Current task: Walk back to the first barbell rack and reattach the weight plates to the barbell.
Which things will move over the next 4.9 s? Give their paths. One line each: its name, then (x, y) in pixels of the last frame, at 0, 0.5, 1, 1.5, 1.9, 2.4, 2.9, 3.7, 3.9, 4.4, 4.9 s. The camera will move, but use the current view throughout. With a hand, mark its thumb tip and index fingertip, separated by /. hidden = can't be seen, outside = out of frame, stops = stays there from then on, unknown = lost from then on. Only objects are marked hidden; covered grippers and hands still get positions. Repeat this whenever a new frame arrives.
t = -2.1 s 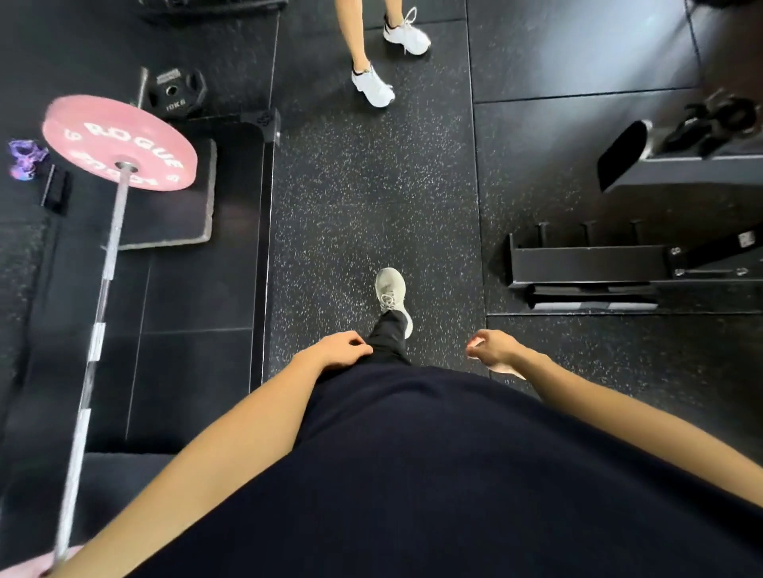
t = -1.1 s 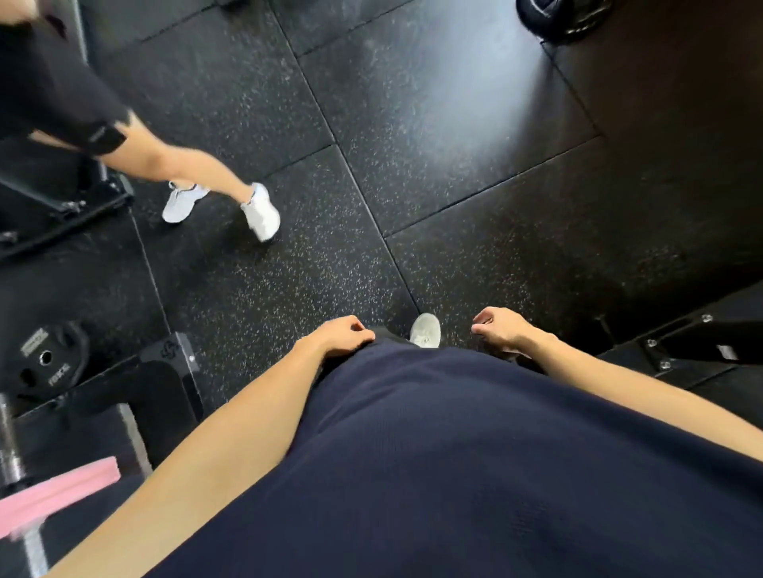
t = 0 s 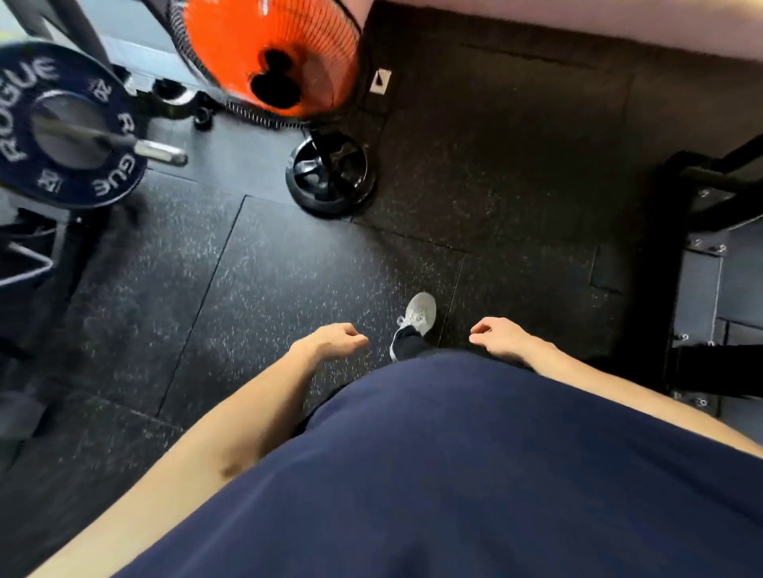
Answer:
left hand: (366, 340)/(359, 340) (391, 153)/(382, 162) (429, 9)/(420, 22) outside outside outside outside unknown
right hand: (471, 337)/(472, 335) (476, 161)/(477, 166) (501, 42)/(502, 52) (565, 4)/(565, 18) (577, 10)/(574, 29) outside outside unknown

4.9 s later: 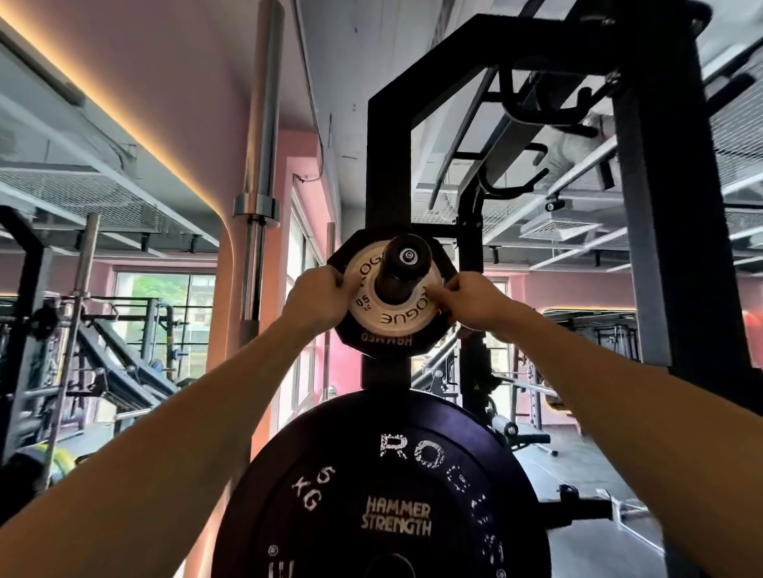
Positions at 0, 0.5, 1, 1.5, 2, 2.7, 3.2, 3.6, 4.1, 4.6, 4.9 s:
small white Rogue 0.5 kg weight plate: (392, 287) (426, 263) outside hidden hidden hidden hidden outside outside outside outside
left hand: (361, 269)/(348, 292) (360, 249)/(352, 263) (538, 271)/(527, 283) unknown
right hand: (429, 286)/(438, 306) (451, 275)/(459, 285) (680, 319)/(684, 327) outside unknown

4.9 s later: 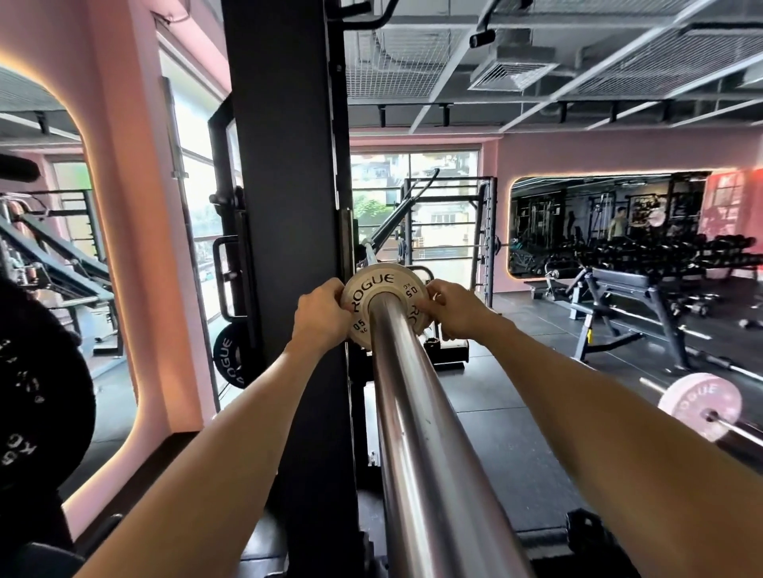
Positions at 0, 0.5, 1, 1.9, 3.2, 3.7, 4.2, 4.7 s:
black barbell collar clamp: (584, 528) (584, 528) (584, 528) (584, 528) (632, 491) (748, 507) outside hidden
left hand: (347, 312)/(350, 305) (357, 330)/(348, 334) (497, 382)/(459, 360) (628, 445)/(601, 426) (621, 489)/(620, 486) (693, 458)/(693, 497) outside unknown
right hand: (414, 300)/(423, 305) (416, 306)/(426, 314) (542, 358)/(548, 329) (670, 446)/(668, 420) (653, 483)/(645, 479) outside outside unknown

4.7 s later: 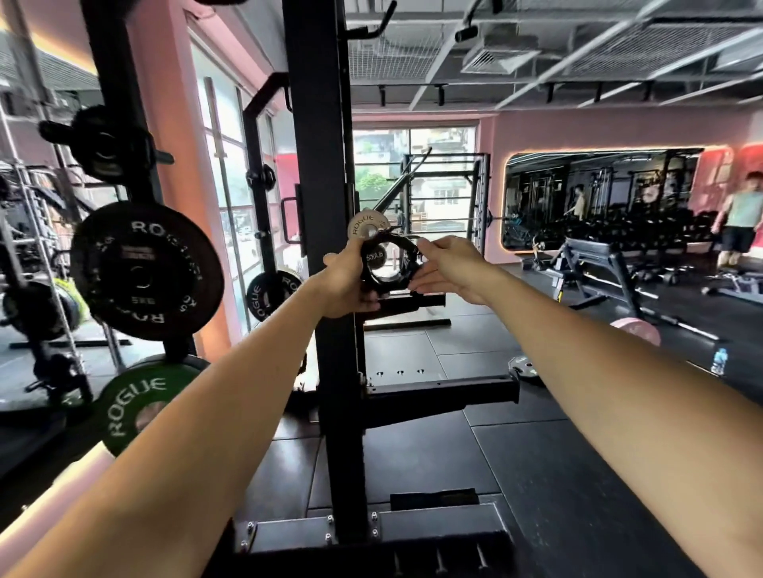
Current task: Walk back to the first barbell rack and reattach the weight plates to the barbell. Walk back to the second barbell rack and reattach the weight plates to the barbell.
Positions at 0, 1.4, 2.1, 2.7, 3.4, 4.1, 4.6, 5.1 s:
black barbell collar clamp: (389, 261) (374, 241) (372, 231) (370, 227) (370, 226) (372, 228) (370, 232) hidden
left hand: (366, 237)/(379, 268) (362, 233)/(357, 247) (359, 223)/(361, 237) (358, 224)/(369, 236) (365, 211)/(381, 228) (374, 217)/(382, 232) (360, 274)/(357, 286) (378, 475)/(365, 488)
right hand: (411, 239)/(419, 250) (389, 237)/(394, 249) (380, 228)/(386, 241) (378, 214)/(385, 225) (373, 213)/(370, 219) (380, 229)/(385, 235) (389, 275)/(390, 278) (415, 475)/(422, 483)

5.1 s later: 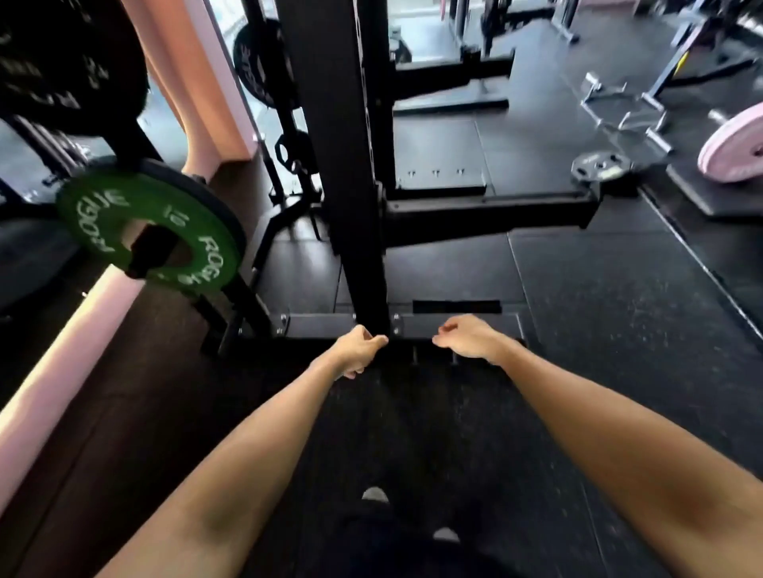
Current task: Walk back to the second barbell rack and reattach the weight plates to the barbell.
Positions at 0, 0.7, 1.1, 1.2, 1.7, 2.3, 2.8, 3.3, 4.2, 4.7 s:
left hand: (386, 335)/(370, 347) outside outside outside/(442, 573) (599, 494)/(578, 483) (617, 325)/(599, 327) (642, 237)/(625, 244) (615, 177)/(603, 188) (567, 84)/(560, 92) (538, 59)/(532, 67)
right hand: (435, 339)/(444, 345) outside outside outside (704, 559)/(699, 560) (706, 365)/(703, 371) (710, 250)/(706, 256) (665, 173)/(662, 181) (611, 77)/(609, 83) (573, 56)/(573, 61)

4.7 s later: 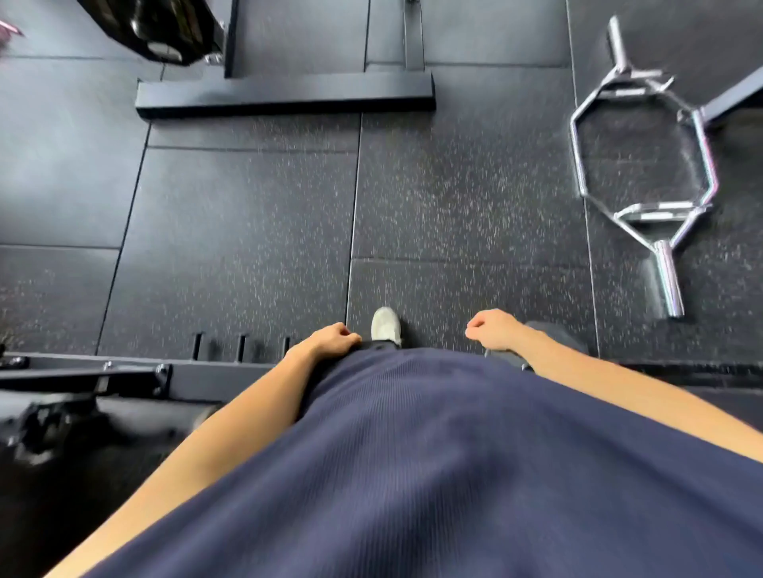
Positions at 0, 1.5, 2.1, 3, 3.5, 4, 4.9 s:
left hand: (359, 328)/(348, 333) (121, 45)/(132, 65) (2, 13)/(14, 28) outside outside outside unknown
right hand: (465, 324)/(466, 326) outside outside outside outside outside unknown

